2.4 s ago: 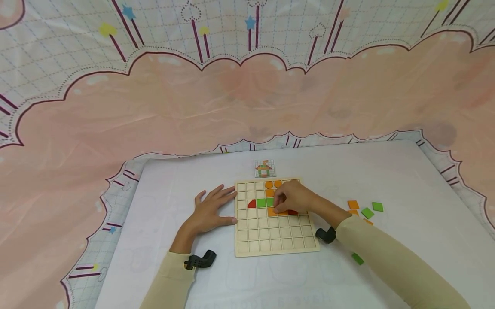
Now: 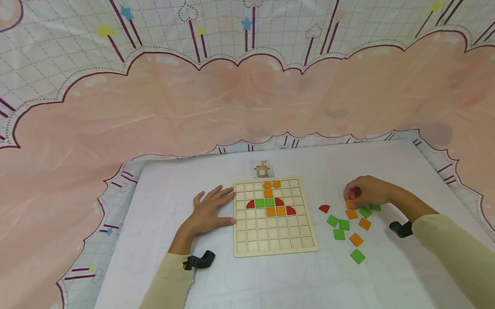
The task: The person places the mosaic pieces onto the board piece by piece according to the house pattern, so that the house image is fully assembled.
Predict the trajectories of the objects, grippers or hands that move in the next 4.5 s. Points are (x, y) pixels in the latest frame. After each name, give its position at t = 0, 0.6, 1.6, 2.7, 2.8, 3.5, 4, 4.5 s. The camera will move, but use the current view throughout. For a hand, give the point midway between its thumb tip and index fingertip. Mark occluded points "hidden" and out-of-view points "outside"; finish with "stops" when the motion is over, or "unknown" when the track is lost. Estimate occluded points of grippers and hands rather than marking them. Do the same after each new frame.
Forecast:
orange square tile: (350, 204) (330, 199) (273, 204) (262, 212) stops
right hand: (343, 204) (321, 197) (268, 201) (254, 210) (254, 210) (255, 210) (257, 211) (263, 205)

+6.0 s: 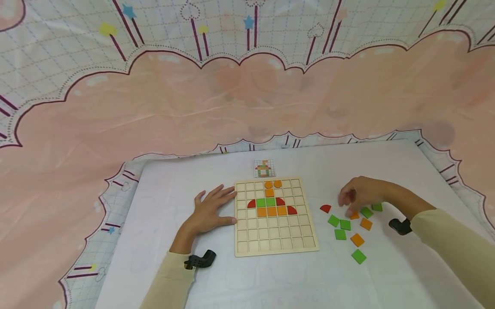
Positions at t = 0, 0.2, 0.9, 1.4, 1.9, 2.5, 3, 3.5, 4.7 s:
orange square tile: (353, 215) (353, 214) (349, 207) (345, 203) (328, 198) (299, 198) (283, 202) (269, 206) (252, 212)
right hand: (337, 211) (343, 212) (343, 208) (339, 203) (323, 195) (295, 195) (278, 199) (263, 203) (246, 209)

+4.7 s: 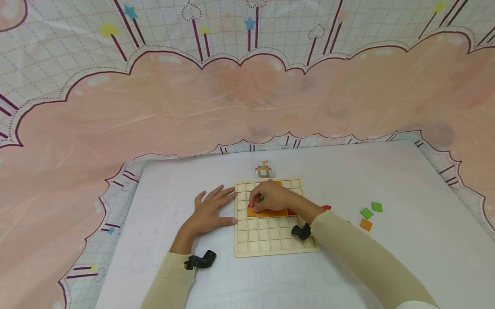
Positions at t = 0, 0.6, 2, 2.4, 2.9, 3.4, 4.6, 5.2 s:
red quarter-circle tile: (327, 208) (327, 208) (327, 208) (327, 208) (327, 208) (326, 209) (307, 204) (275, 203)
right hand: (247, 210) (246, 211) (273, 202) (297, 203) (317, 205) (322, 209) (301, 203) (268, 201)

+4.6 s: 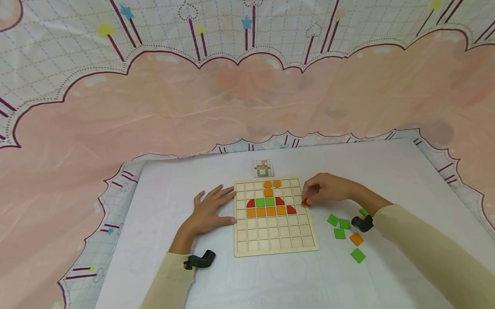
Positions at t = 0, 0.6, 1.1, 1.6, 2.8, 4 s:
red quarter-circle tile: (306, 203) (274, 202) (252, 206) (241, 212) stops
right hand: (300, 202) (267, 200) (248, 205) (236, 209) (236, 213) (260, 208)

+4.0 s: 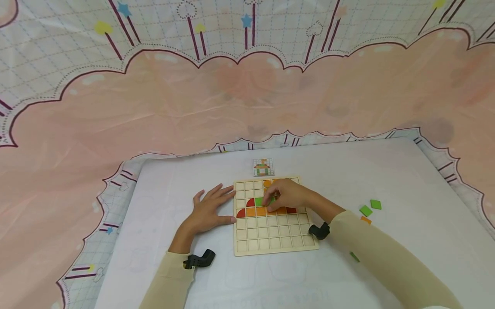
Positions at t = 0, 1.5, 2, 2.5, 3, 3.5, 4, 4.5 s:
green square tile: hidden (333, 220) (334, 219) (323, 213) (309, 211) (298, 210) (287, 216) (282, 219)
right hand: (260, 208) (326, 220) (328, 218) (318, 212) (304, 209) (292, 209) (282, 213) (276, 216)

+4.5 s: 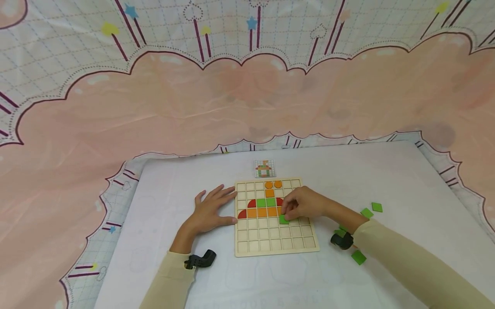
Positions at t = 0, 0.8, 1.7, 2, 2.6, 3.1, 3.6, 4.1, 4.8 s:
green square tile: (367, 213) (367, 213) (367, 213) (367, 213) (367, 213) (366, 212) (366, 211) (355, 205) (320, 201)
right hand: (278, 217) (278, 220) (292, 216) (304, 213) (331, 212) (356, 212) (359, 211) (349, 205) (314, 198)

